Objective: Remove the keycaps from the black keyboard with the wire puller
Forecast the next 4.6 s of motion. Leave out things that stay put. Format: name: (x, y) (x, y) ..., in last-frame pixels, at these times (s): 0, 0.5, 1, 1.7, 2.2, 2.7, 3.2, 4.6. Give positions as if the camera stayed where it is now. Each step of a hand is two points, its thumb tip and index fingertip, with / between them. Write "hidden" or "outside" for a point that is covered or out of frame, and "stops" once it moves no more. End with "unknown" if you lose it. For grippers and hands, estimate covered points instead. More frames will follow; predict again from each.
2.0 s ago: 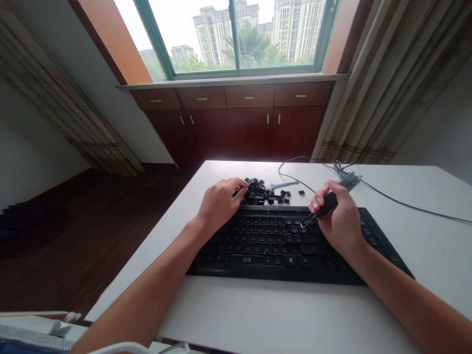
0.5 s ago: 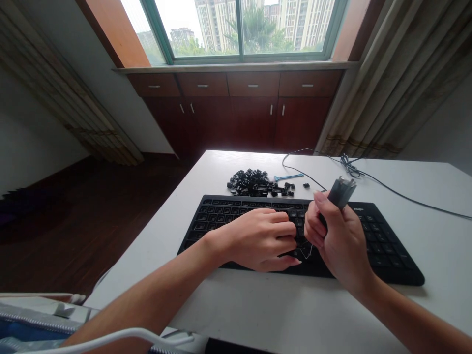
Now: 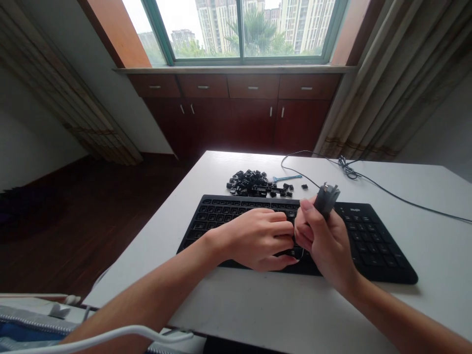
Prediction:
wire keycap puller with dark handle: (319, 212) (322, 221) (315, 219) (348, 216) (341, 197) (340, 197) (336, 196) (342, 218)
left hand: (298, 260)/(289, 250) (312, 278)/(308, 253) (313, 264)/(322, 231) (305, 260)/(325, 220) (304, 251)/(304, 243) (253, 186)/(255, 183) (247, 183)/(246, 181) (317, 261)/(308, 253)
right hand: (303, 202)/(311, 226) (297, 211)/(312, 245) (296, 212)/(299, 243) (317, 193)/(317, 232) (322, 183)/(333, 212) (318, 184)/(331, 213) (313, 187)/(326, 216) (317, 206)/(327, 237)

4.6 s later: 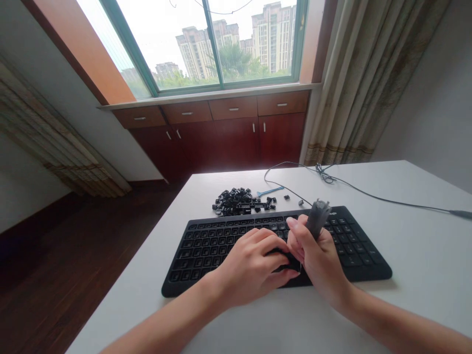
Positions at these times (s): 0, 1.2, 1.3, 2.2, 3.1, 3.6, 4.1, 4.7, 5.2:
wire keycap puller with dark handle: (313, 227) (318, 228) (318, 230) (307, 225) (299, 238) (315, 236) (326, 227) (311, 216) (312, 225)
left hand: (298, 273)/(291, 267) (300, 276)/(287, 267) (299, 275)/(287, 268) (299, 274)/(292, 268) (304, 275)/(301, 232) (305, 277)/(304, 236) (306, 278)/(301, 238) (304, 280)/(298, 238) (295, 308)/(293, 241)
right hand: (290, 220)/(303, 248) (294, 217)/(310, 246) (294, 220)/(310, 251) (286, 218)/(302, 245) (276, 235)/(296, 264) (292, 227)/(305, 258) (308, 205)/(324, 246) (291, 205)/(310, 231) (290, 217)/(306, 243)

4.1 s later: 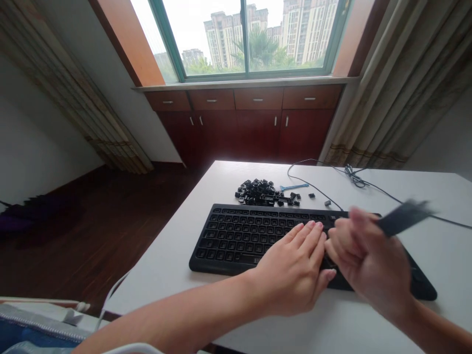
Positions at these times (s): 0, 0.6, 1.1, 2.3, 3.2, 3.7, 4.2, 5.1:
wire keycap puller with dark handle: (380, 229) (352, 215) (352, 225) stops
left hand: (334, 277)/(330, 236) (332, 279)/(326, 236) (323, 304)/(323, 238) (279, 271)/(293, 222) (274, 260)/(291, 229) (275, 262)/(292, 229) (295, 278)/(312, 231) (331, 286)/(326, 240)
right hand: (359, 202)/(373, 249) (329, 201)/(347, 231) (327, 213)/(341, 243) (323, 212)/(340, 238) (322, 213)/(339, 238) (323, 213)/(340, 238) (323, 213)/(340, 239) (325, 214)/(342, 246)

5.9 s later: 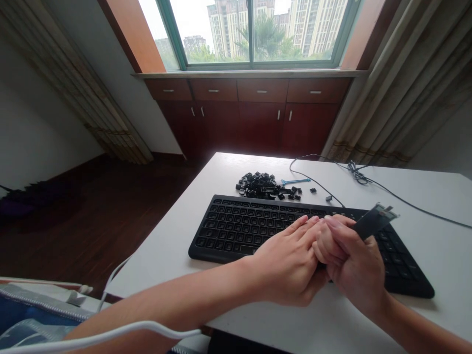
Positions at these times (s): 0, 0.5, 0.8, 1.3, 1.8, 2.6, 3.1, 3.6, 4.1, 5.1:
wire keycap puller with dark handle: (359, 231) (367, 203) (385, 189) (369, 197) (369, 197) (369, 197) (368, 194) (363, 192) (353, 186) (360, 188)
black keycap: hidden hidden hidden (261, 185) (249, 180) hidden hidden hidden hidden hidden
left hand: (333, 277)/(336, 235) (339, 277)/(331, 237) (337, 271)/(331, 242) (268, 185)/(271, 181) (256, 180)/(257, 178) (284, 204)/(288, 196) (318, 231)/(314, 210) (326, 252)/(318, 219) (329, 259)/(323, 223) (316, 248)/(327, 231)
right hand: (327, 218)/(343, 253) (343, 189)/(369, 224) (351, 179)/(373, 208) (346, 186)/(363, 211) (344, 187)/(361, 211) (350, 185)/(361, 208) (350, 185)/(354, 204) (342, 187)/(352, 203) (333, 181)/(345, 198) (339, 183)/(352, 200)

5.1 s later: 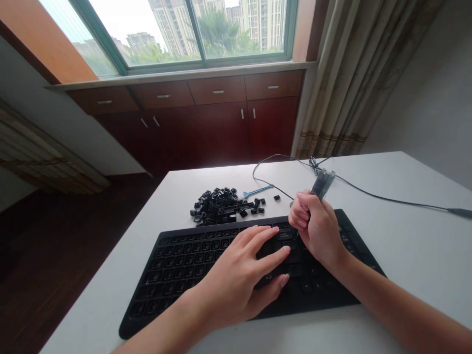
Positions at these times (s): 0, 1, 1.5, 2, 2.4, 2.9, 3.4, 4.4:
wire keycap puller with dark handle: (314, 197) (307, 201) (291, 204) (302, 206) (319, 195) (312, 193) (292, 197) (293, 195)
left hand: (280, 276)/(291, 251) (288, 257)/(281, 220) (297, 250)/(300, 218) (293, 249)/(292, 229) (276, 230)/(281, 228) (261, 217)/(267, 212) (267, 227)/(272, 225) (266, 228)/(274, 225)
right hand: (294, 194)/(309, 211) (289, 197)/(301, 217) (272, 199)/(280, 219) (287, 194)/(293, 217) (306, 180)/(308, 205) (298, 181)/(301, 204) (277, 193)/(285, 214) (274, 196)/(289, 213)

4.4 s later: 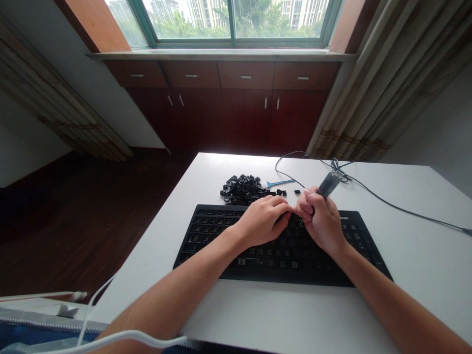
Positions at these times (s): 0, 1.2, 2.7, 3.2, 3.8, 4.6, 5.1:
left hand: (289, 215)/(295, 214) (281, 214)/(285, 215) (302, 236)/(299, 222) (301, 235)/(301, 218) (300, 234)/(302, 216) (305, 257)/(295, 246) outside

